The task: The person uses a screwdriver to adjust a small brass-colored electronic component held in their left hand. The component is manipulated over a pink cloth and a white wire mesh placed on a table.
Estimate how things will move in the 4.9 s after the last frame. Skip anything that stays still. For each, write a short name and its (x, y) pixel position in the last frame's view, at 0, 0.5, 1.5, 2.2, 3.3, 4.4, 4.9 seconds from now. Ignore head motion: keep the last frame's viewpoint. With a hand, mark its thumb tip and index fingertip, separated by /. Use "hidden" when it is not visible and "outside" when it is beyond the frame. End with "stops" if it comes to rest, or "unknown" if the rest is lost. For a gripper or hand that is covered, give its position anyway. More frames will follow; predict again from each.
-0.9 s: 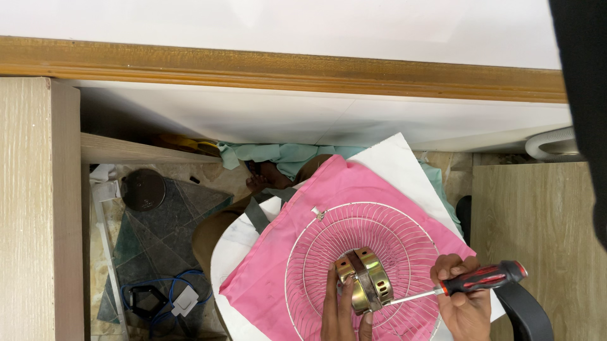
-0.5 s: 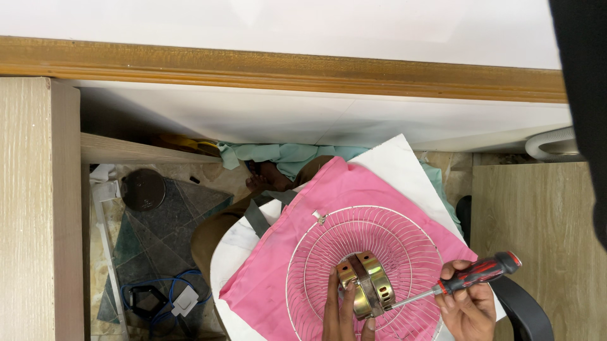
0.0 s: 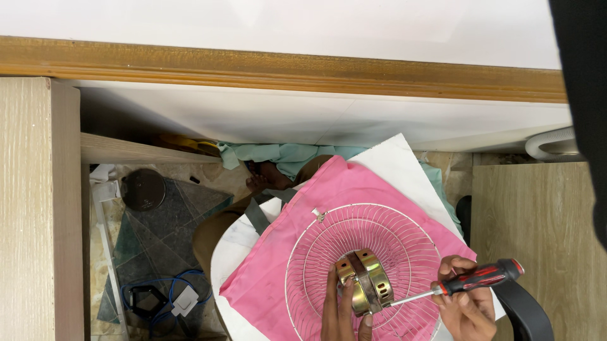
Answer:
red and black screwdriver: (458, 284) (460, 289) (461, 292) (451, 277) (451, 277) (452, 283) (461, 298)
right hand: (466, 298)/(458, 266) (466, 303)/(460, 272) (464, 297)/(459, 272) (459, 292)/(454, 265) (458, 293)/(453, 262) (454, 295)/(454, 268) (465, 306)/(464, 280)

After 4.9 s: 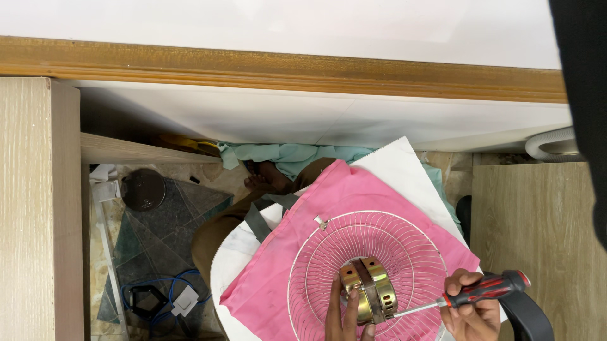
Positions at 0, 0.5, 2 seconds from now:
red and black screwdriver: (462, 297) (453, 281) (462, 295)
brass fan motor: (369, 290) (363, 278) (368, 287)
left hand: (366, 319)/(351, 289) (361, 306)/(344, 275) (364, 317)/(349, 288)
right hand: (466, 305)/(465, 279) (456, 288)/(453, 273) (464, 301)/(463, 277)

